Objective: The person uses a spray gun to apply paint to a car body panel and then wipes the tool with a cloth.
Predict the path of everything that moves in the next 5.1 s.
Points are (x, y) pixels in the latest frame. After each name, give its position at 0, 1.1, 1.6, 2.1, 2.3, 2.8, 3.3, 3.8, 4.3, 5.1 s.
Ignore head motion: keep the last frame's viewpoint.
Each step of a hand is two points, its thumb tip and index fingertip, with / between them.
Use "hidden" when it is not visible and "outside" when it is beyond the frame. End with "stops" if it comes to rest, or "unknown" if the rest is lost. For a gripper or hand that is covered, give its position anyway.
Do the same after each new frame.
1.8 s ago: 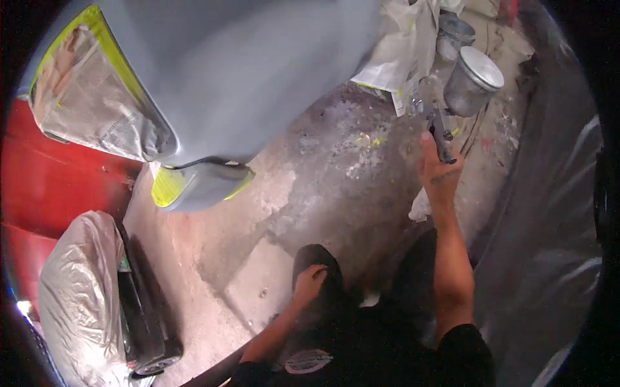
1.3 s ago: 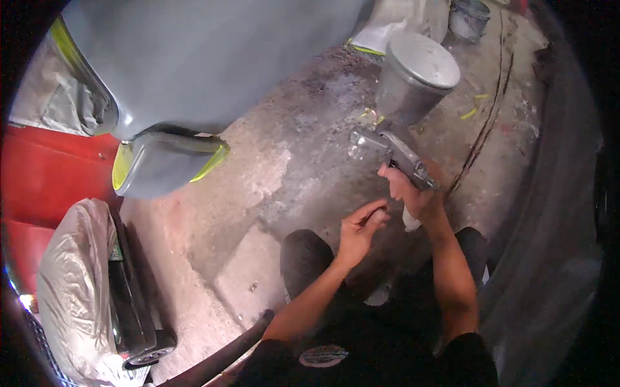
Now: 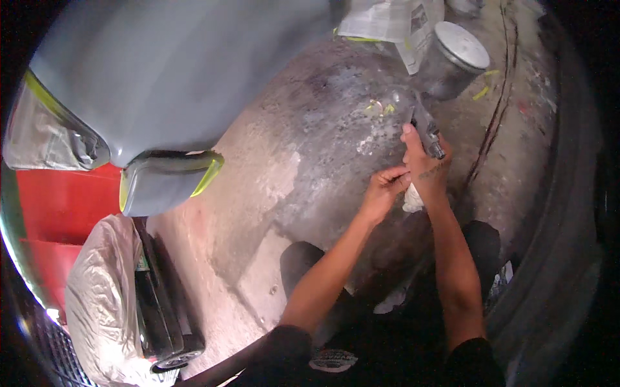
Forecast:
metal spray gun with paint cup: (431, 99) (317, 183) (285, 183) (184, 190) (219, 189) (198, 195) (219, 180) outside hidden hidden
left hand: (409, 179)/(415, 174) (359, 233)/(358, 223) (353, 248)/(360, 235) (352, 245)/(363, 237) (357, 243)/(367, 239) (373, 236)/(379, 233) (372, 239)/(377, 235) (362, 244)/(366, 241) (350, 247)/(350, 239) (369, 213)/(370, 197)
right hand: (404, 132)/(411, 137) (318, 223)/(319, 202) (291, 236)/(296, 212) (207, 252)/(206, 224) (239, 243)/(241, 221) (229, 266)/(235, 246) (245, 259)/(249, 237) (413, 60)/(431, 93) unknown

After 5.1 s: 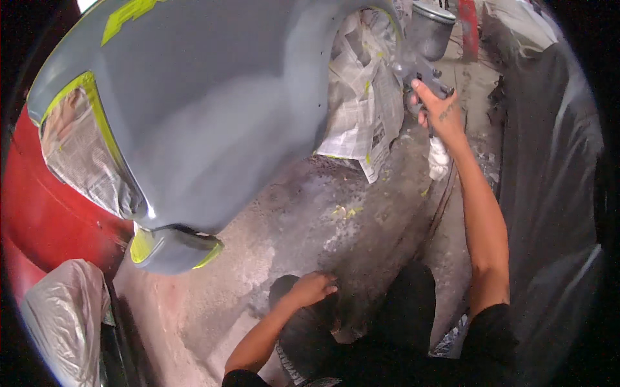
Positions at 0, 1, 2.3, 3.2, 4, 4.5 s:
metal spray gun with paint cup: (424, 64) (429, 36) (433, 13) (418, 11) outside outside
left hand: (333, 291)/(334, 280) (301, 275)/(298, 270) (318, 342)/(304, 317) (387, 339)/(372, 307) (397, 345)/(381, 316) (409, 340)/(388, 313)
right hand: (412, 80)/(414, 95) (412, 48)/(421, 64) (446, 17)/(456, 20) (442, 23)/(436, 20) (438, 4)/(430, 1) (433, 5)/(420, 1)

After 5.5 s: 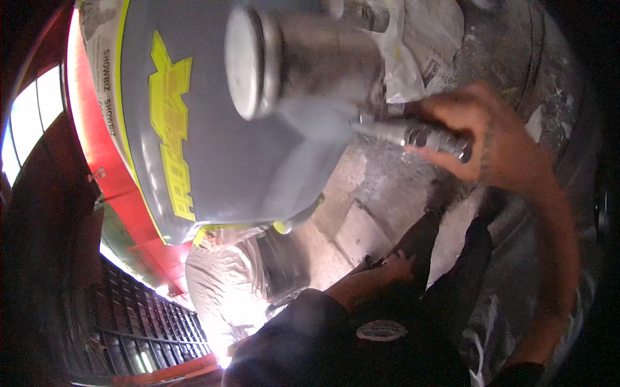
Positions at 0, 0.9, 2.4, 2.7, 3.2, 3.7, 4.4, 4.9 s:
metal spray gun with paint cup: (373, 108) (345, 126) (362, 159) (376, 173) (397, 165) (402, 159) (416, 135) (404, 99)
left hand: (411, 279)/(413, 254) (403, 282)/(406, 255) (402, 282)/(406, 256) (402, 282)/(407, 256) (399, 281)/(405, 255) (398, 279)/(405, 254) (402, 279)/(410, 253) (405, 271)/(415, 250)
right hand: (419, 154)/(421, 115) (386, 172)/(387, 137) (387, 205)/(390, 175) (398, 211)/(403, 188) (412, 204)/(417, 181) (416, 190)/(420, 170) (433, 163)/(435, 143) (432, 131)/(427, 106)

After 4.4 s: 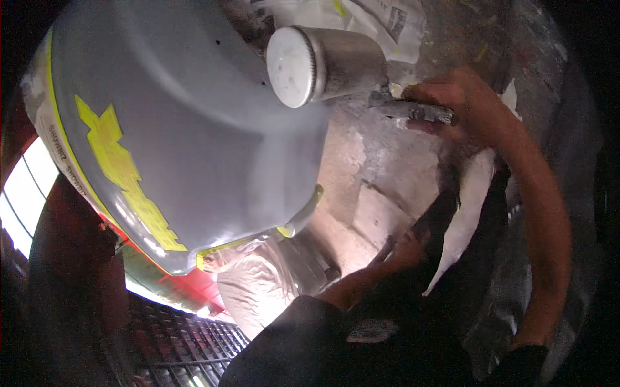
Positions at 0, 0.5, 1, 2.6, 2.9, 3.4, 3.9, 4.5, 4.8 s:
metal spray gun with paint cup: (382, 91) (341, 47) (374, 72) (315, 198) (300, 179) (358, 139) (361, 175) (389, 158) (361, 193)
left hand: (424, 262)/(428, 231) (425, 252)/(432, 227) (422, 252)/(427, 228) (416, 256)/(422, 234) (419, 273)/(423, 247) (407, 293)/(408, 264) (406, 286)/(407, 256) stops
right hand: (417, 123)/(412, 95) (397, 78)/(377, 46) (409, 106)/(401, 84) (345, 243)/(344, 215) (336, 224)/(338, 192) (380, 193)/(390, 161) (374, 215)/(385, 194) (398, 197)/(410, 175) (379, 222)/(380, 202)

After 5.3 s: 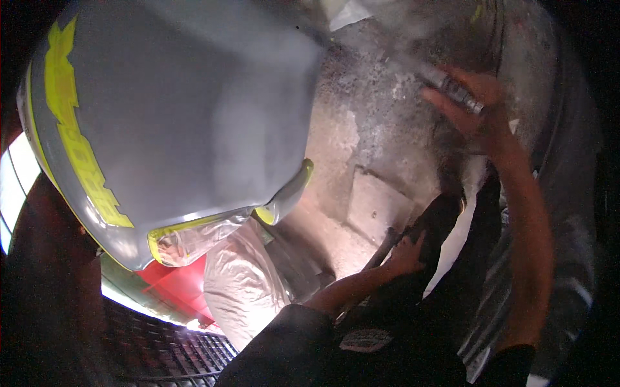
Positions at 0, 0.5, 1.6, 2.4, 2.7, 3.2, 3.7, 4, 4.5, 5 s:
metal spray gun with paint cup: (412, 58) (422, 68) (410, 52) (321, 175) (313, 72) (273, 33) (275, 104) (213, 66) (233, 203) (214, 293)
left hand: (423, 268)/(422, 230) (420, 267)/(421, 229) (421, 267)/(423, 231) (431, 261)/(429, 230) (430, 269)/(429, 242) (435, 278)/(435, 254) (438, 279)/(437, 258) (435, 282)/(436, 264) (440, 274)/(441, 257) (436, 277)/(436, 259)
right hand: (430, 99)/(432, 76) (424, 105)/(429, 84) (422, 87)/(425, 69) (360, 215)/(355, 184) (343, 158)/(352, 127) (317, 130)/(344, 87) (310, 191)/(345, 139) (260, 175)/(296, 120) (269, 265)/(281, 240) (237, 320)/(230, 305)

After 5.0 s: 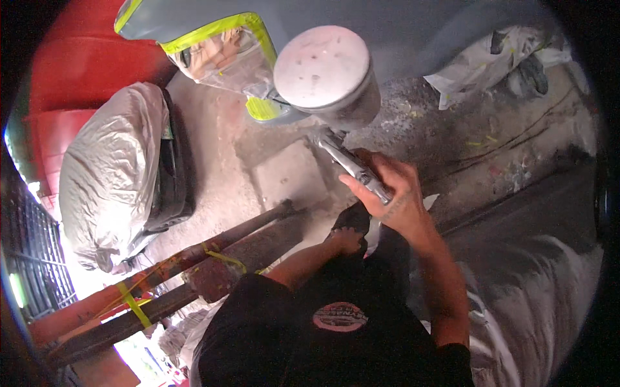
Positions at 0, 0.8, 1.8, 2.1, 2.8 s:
metal spray gun with paint cup: (337, 135) (396, 156) (462, 145) (342, 145) (457, 144)
left hand: (358, 249)/(359, 237) (326, 245)/(331, 236) (330, 268)/(341, 266) (330, 270)/(339, 267) (319, 272)/(330, 268)
right hand: (355, 176)/(362, 158) (389, 187)/(401, 176) (430, 160)/(436, 157) (340, 179)/(349, 166) (435, 161)/(442, 161)

